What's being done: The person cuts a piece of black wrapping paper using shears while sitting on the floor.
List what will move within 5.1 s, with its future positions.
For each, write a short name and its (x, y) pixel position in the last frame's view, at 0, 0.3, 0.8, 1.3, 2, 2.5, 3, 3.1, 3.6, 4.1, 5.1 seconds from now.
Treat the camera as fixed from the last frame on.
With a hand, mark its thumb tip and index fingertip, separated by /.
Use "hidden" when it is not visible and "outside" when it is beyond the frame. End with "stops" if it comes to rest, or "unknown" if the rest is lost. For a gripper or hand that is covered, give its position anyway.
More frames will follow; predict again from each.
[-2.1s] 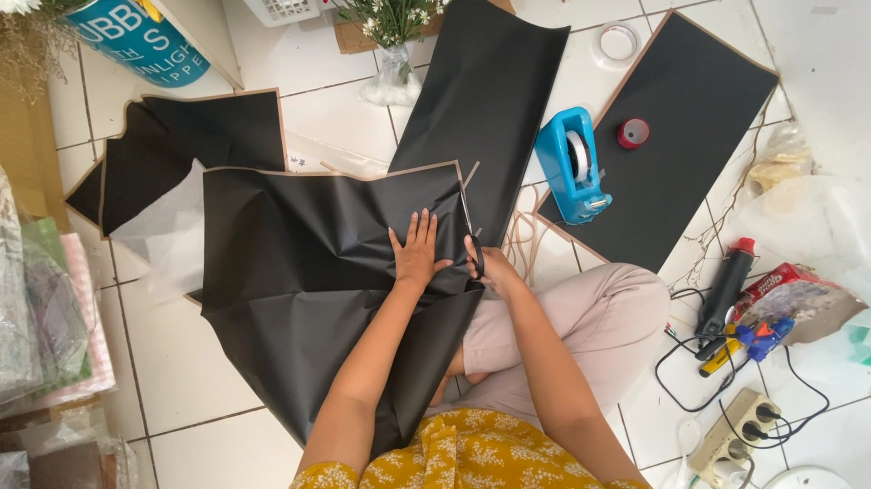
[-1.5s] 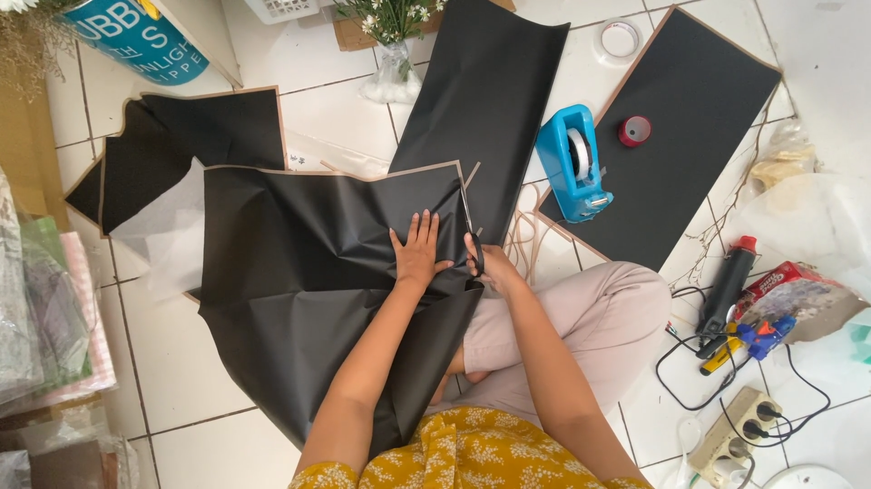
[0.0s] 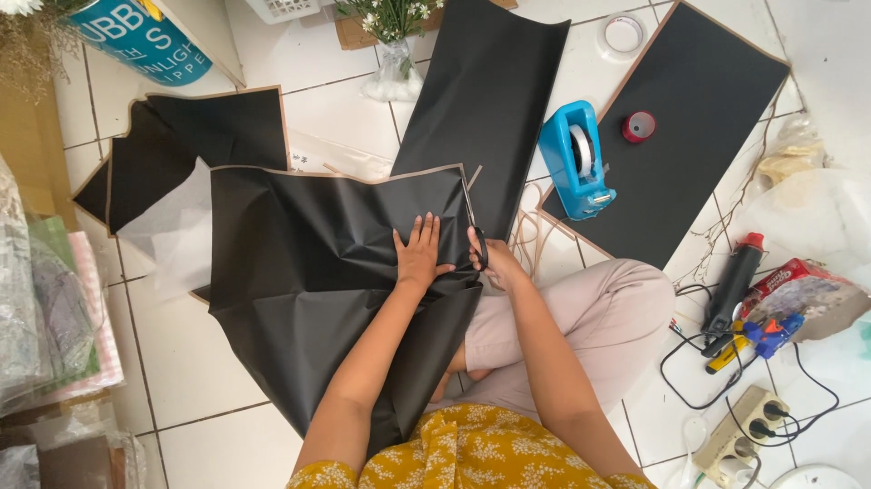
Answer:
black-handled scissors: (475, 230) (475, 228) (472, 234) (469, 244) (484, 253) (495, 252) (485, 255) (481, 252) (478, 242) stops
left hand: (453, 267)/(438, 220) (453, 268)/(438, 220) (438, 205)/(429, 174) (439, 179)/(435, 150) (439, 188)/(427, 172) (433, 170)/(430, 174) (424, 179)/(422, 180) (430, 185)/(430, 186) (440, 186)/(442, 190) stops
right hand: (464, 225)/(468, 252) (466, 226)/(469, 252) (462, 233)/(468, 258) (458, 261)/(475, 280) (474, 268)/(493, 289) (494, 269)/(503, 286) (483, 265)/(495, 287) (477, 266)/(490, 287) (478, 255)/(484, 277) stops

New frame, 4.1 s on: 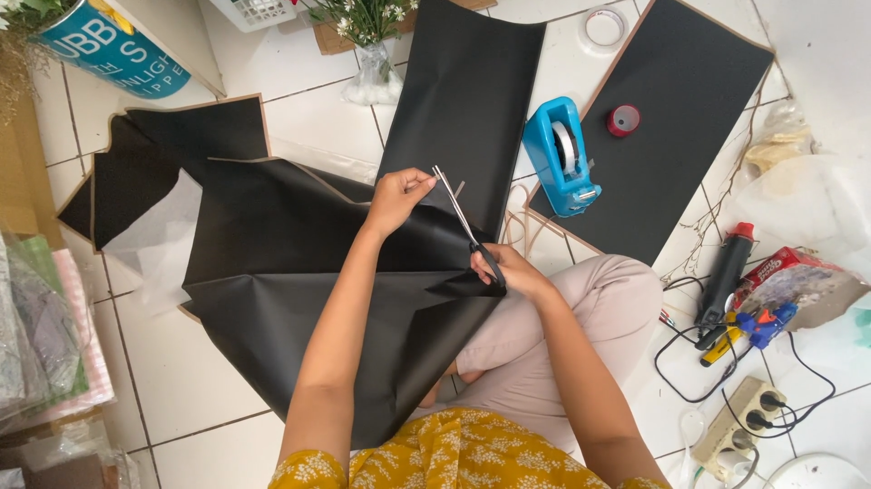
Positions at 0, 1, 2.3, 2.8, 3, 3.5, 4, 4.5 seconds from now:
black-handled scissors: (471, 238) (474, 237) (551, 187) (529, 211) (508, 210) (515, 204) (522, 200) (522, 201)
large creased black wrapping paper: (327, 278) (328, 274) (359, 264) (339, 193) (338, 182) (336, 221) (337, 232) (339, 223)
left hand: (432, 182)/(436, 185) (432, 182)/(437, 183) (450, 304)/(451, 252) (353, 262)/(373, 214) (319, 237)/(342, 199) (395, 354)/(402, 300) (315, 349)/(309, 290) (465, 279)/(457, 226)
right hand: (471, 249)/(477, 271) (471, 249)/(481, 269) (527, 200)/(541, 204) (524, 220)/(536, 220) (511, 235)/(525, 220) (517, 228)/(530, 219) (516, 223)/(525, 224) (521, 222)/(533, 217)

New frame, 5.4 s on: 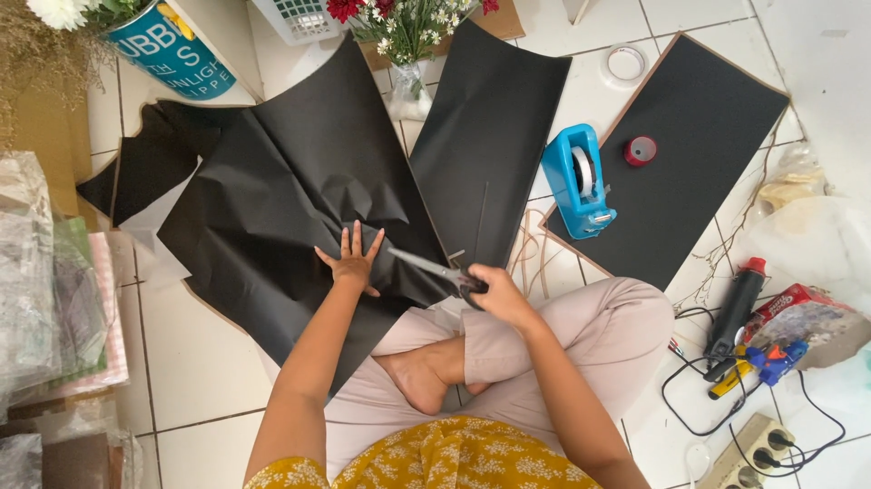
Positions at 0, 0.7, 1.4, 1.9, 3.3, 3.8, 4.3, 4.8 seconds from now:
black-handled scissors: (450, 274) (481, 250) (478, 230) (507, 250) (495, 253) stops
large creased black wrapping paper: (306, 211) (326, 201) (323, 203) (309, 205) stops
left hand: (374, 299)/(383, 233) (391, 253)/(394, 226) (467, 273)/(459, 234) (444, 258)/(449, 231) (442, 256)/(459, 231) (438, 255)/(468, 233) stops
right hand: (470, 296)/(467, 284) (490, 273)/(503, 260) (478, 253)/(479, 253) (501, 250)/(486, 273) (488, 259)/(503, 289) stops

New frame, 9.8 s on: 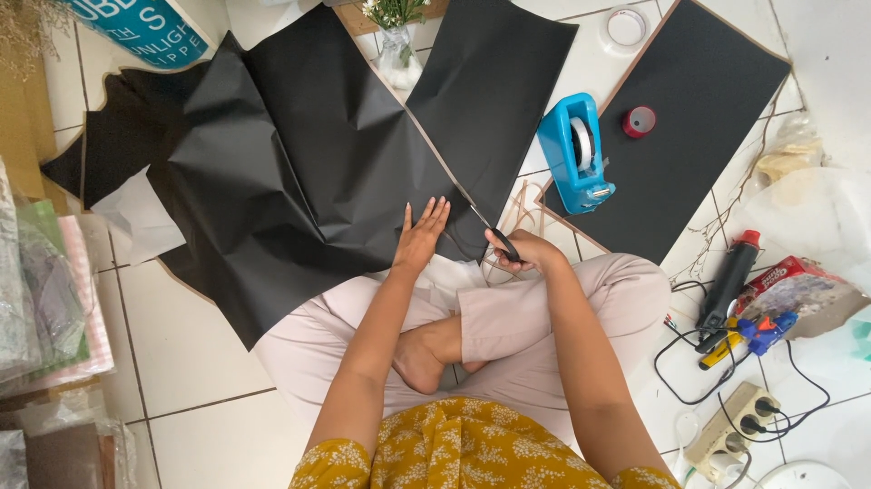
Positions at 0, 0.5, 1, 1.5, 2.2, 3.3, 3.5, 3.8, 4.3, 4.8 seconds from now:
left hand: (437, 229)/(452, 204) (442, 230)/(453, 206) (444, 234)/(456, 209) (450, 235)/(455, 210) (451, 239)/(459, 214) (454, 240)/(462, 215) stops

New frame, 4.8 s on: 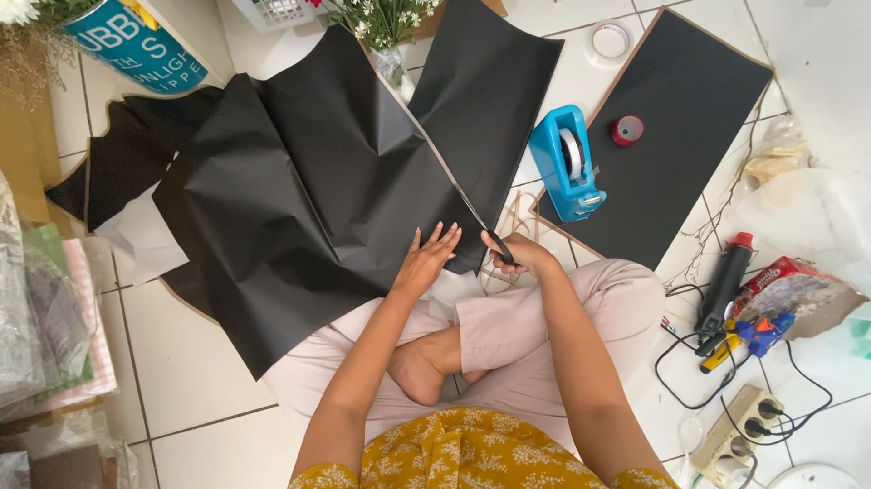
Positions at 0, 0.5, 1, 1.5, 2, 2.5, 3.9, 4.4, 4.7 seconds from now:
black-handled scissors: (486, 228) (484, 227) (486, 226) (486, 224) (486, 224) (485, 222) (484, 220) (471, 243) (476, 252)
large creased black wrapping paper: (310, 206) (312, 206) (313, 207) (314, 209) (315, 211) (316, 212) (316, 213) (292, 224) (300, 246)
left hand: (455, 254)/(463, 230) (456, 254)/(465, 230) (455, 255)/(464, 230) (458, 258)/(467, 234) (458, 259)/(468, 235) (460, 262)/(471, 238) (460, 264)/(472, 240) (448, 283)/(457, 254) (458, 313)/(467, 289)
right hand: (475, 232)/(491, 257) (475, 231)/(490, 256) (476, 232)/(491, 255) (476, 229)/(490, 254) (476, 229)/(490, 253) (475, 227)/(489, 251) (472, 224)/(489, 249) (462, 250)/(480, 274) (464, 259)/(490, 277)

